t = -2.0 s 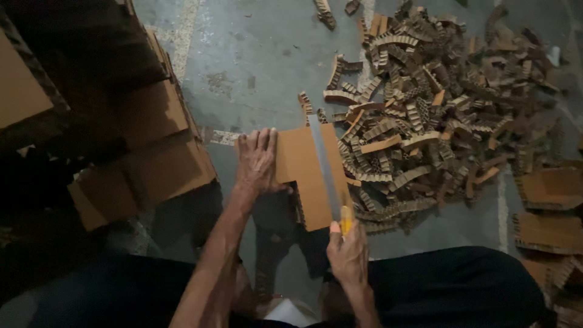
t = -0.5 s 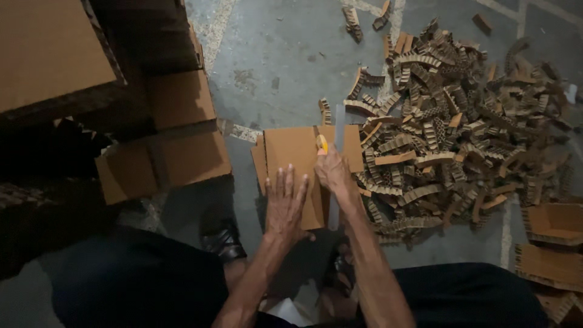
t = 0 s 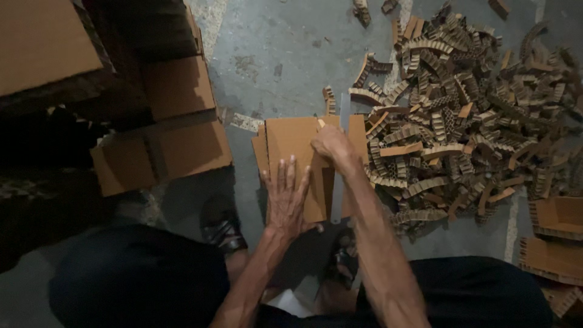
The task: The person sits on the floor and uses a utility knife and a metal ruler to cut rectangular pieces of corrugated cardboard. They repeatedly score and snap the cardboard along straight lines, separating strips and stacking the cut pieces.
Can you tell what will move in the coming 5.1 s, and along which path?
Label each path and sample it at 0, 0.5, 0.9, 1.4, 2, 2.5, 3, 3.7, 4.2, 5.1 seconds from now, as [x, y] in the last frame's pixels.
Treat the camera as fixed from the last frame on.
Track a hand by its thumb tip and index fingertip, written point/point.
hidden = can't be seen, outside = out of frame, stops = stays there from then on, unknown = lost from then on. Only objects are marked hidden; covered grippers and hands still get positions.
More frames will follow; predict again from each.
yellow utility knife: [322, 127] [327, 199] [345, 186] [338, 190] [337, 189] [336, 189] [336, 189] [335, 188] [335, 187] [335, 141]
metal ruler: [342, 157] [338, 158] [342, 156] [327, 164] [325, 163] [326, 163] [325, 163] [324, 163] [324, 163] [325, 170]
left hand: [319, 231]/[308, 167] [313, 229]/[305, 169] [316, 199]/[302, 158] [322, 180]/[313, 127] [322, 181]/[312, 127] [322, 180]/[313, 126] [323, 182]/[312, 126] [322, 181]/[316, 126] [324, 181]/[321, 130] [319, 176]/[324, 129]
right hand: [318, 142]/[324, 146] [330, 207]/[333, 208] [333, 186]/[346, 178] [330, 191]/[339, 183] [329, 191]/[334, 188] [329, 192]/[334, 189] [329, 193]/[334, 184] [328, 191]/[332, 184] [328, 190]/[332, 182] [333, 146]/[338, 147]

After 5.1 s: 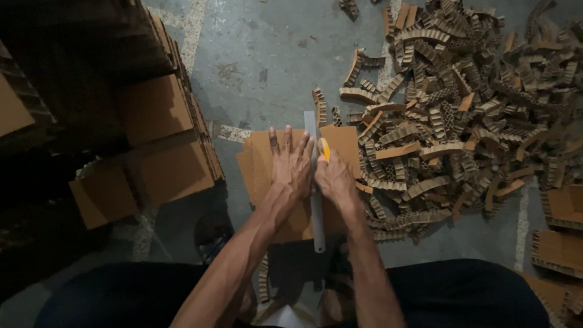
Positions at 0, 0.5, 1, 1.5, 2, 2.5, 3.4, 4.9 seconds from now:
yellow utility knife: [324, 150] [321, 155] [330, 215] [354, 187] [329, 146] [327, 147] [320, 140] [320, 165]
metal ruler: [315, 182] [321, 184] [337, 242] [360, 254] [340, 216] [342, 188] [335, 192] [345, 203]
left hand: [310, 189]/[311, 138] [310, 195]/[309, 140] [309, 199]/[307, 143] [304, 262]/[301, 183] [311, 247]/[306, 182] [317, 250]/[306, 181] [318, 245]/[306, 180] [313, 244]/[307, 180]
right hand: [321, 157]/[328, 156] [319, 164]/[323, 166] [319, 222]/[334, 216] [346, 191]/[353, 181] [327, 155]/[331, 149] [324, 164]/[332, 171] [315, 151]/[322, 150] [316, 176]/[323, 177]

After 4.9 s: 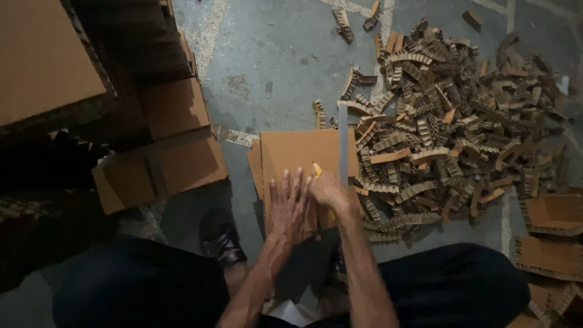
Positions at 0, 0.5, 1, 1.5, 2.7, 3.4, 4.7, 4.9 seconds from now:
yellow utility knife: [317, 169] [354, 215] [358, 218] [358, 213] [369, 217] stops
metal ruler: [343, 162] [352, 177] [331, 178] [338, 181] stops
L-shaped honeycomb cardboard piece: [299, 169] [300, 175] [256, 164] [255, 158] [291, 170] [286, 167] [305, 239] [303, 242]
left hand: [311, 240]/[306, 180] [292, 216]/[247, 202] [238, 214]/[237, 211] [237, 222]/[238, 220] [281, 234]/[272, 226] [288, 241]/[284, 228] [296, 242]/[294, 227] [296, 243]/[289, 227]
right hand: [313, 179]/[319, 181] [332, 210]/[346, 205] [340, 216]/[345, 207] [334, 205]/[351, 187] [309, 234]/[305, 230] [327, 231]/[319, 229] [369, 212]/[326, 215] [370, 228]/[343, 197]

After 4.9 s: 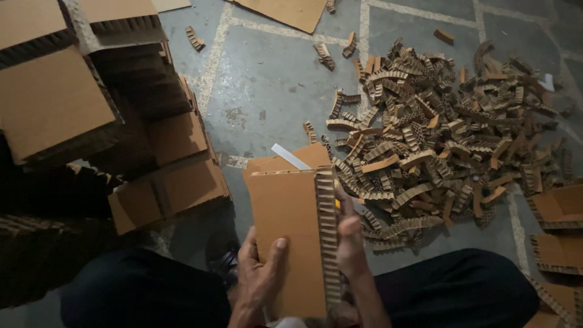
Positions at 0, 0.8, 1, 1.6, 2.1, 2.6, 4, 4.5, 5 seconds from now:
L-shaped honeycomb cardboard piece: [291, 237] [312, 239] [310, 241] [318, 244] [305, 249] [302, 243] [304, 243] [310, 232] [309, 223]
long honeycomb cardboard strip: hidden hidden hidden [367, 233] [330, 194] [454, 179] hidden hidden hidden
left hand: [284, 238]/[280, 227] [314, 272]/[304, 259] [320, 274]/[312, 254] [303, 266]/[303, 239] [301, 267]/[302, 237] [275, 255]/[272, 237] [281, 246]/[280, 217] [304, 222]/[288, 202] [310, 245]/[295, 239]
right hand: [346, 214]/[324, 193] [294, 249]/[312, 224] [303, 235]/[323, 230] [354, 243]/[357, 209] [333, 222]/[339, 230] [478, 190]/[441, 197] [390, 201]/[446, 160] [335, 221]/[337, 197] [331, 207]/[345, 187]

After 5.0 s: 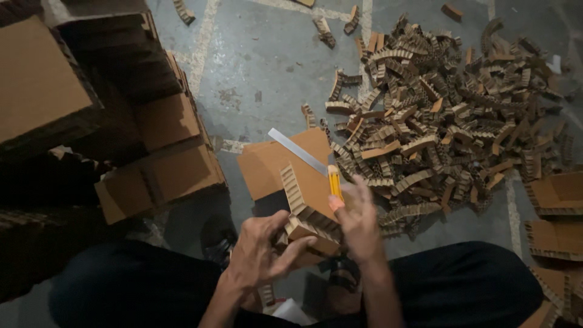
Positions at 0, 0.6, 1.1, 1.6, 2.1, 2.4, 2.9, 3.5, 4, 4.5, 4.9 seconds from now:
yellow utility knife: [335, 184] [335, 184] [335, 184] [335, 184] [335, 184] [335, 184] [335, 184] [336, 191] [298, 151] [292, 143] [297, 167]
metal ruler: [312, 161] [312, 161] [312, 161] [312, 161] [312, 161] [312, 161] [312, 161] [314, 124] [285, 105] [270, 109] [275, 116]
L-shaped honeycomb cardboard piece: [310, 214] [307, 232] [287, 204] [243, 193] [180, 162] [176, 168] [168, 163] stops
L-shaped honeycomb cardboard piece: [284, 159] [284, 159] [284, 159] [284, 159] [284, 159] [284, 159] [276, 152] [303, 149] [285, 135] [266, 128] [269, 131]
short honeycomb cardboard strip: hidden [319, 225] [489, 151] hidden hidden hidden hidden hidden hidden hidden hidden
left hand: [313, 241]/[296, 233] [317, 254]/[306, 237] [286, 230]/[268, 195] [207, 226]/[197, 213] [163, 204]/[159, 204] [183, 203]/[177, 217] [289, 199]/[256, 148] [277, 188]/[273, 138] [281, 186]/[273, 136] [279, 185]/[272, 136] [278, 177]/[272, 136]
right hand: [334, 198]/[348, 177] [310, 225]/[322, 215] [435, 184]/[425, 187] [283, 209]/[284, 199] [200, 141]/[203, 120] [196, 150]/[205, 126] [322, 190]/[352, 167] [336, 201]/[345, 188] [298, 157]/[300, 151] [293, 153]/[298, 156] [300, 178]/[304, 180]

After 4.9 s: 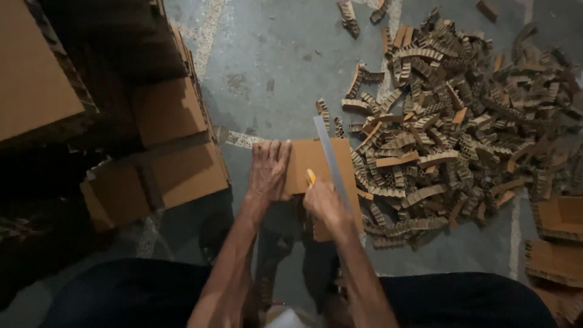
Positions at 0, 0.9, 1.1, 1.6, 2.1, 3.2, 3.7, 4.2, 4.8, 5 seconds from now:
yellow utility knife: [311, 178] [334, 226] [326, 238] [332, 242] [330, 241] stops
metal ruler: [334, 171] [349, 203] [337, 207] [338, 206] [334, 205] [330, 198] [332, 198] stops
L-shaped honeycomb cardboard piece: [312, 174] [328, 192] [329, 191] [332, 190] [327, 191] [326, 187] [327, 187] [327, 186] stops
left hand: [286, 183]/[286, 140] [309, 198]/[296, 144] [306, 200]/[300, 146] [311, 204]/[302, 148] [311, 207]/[299, 147] [312, 205]/[292, 143] [312, 204]/[292, 143] [311, 205]/[292, 143] [312, 206]/[303, 147] [312, 205]/[304, 147]
right hand: [311, 188]/[314, 189] [327, 231]/[335, 221] [317, 239]/[325, 229] [320, 246]/[332, 235] [317, 240]/[329, 231] [317, 239]/[325, 235] stops

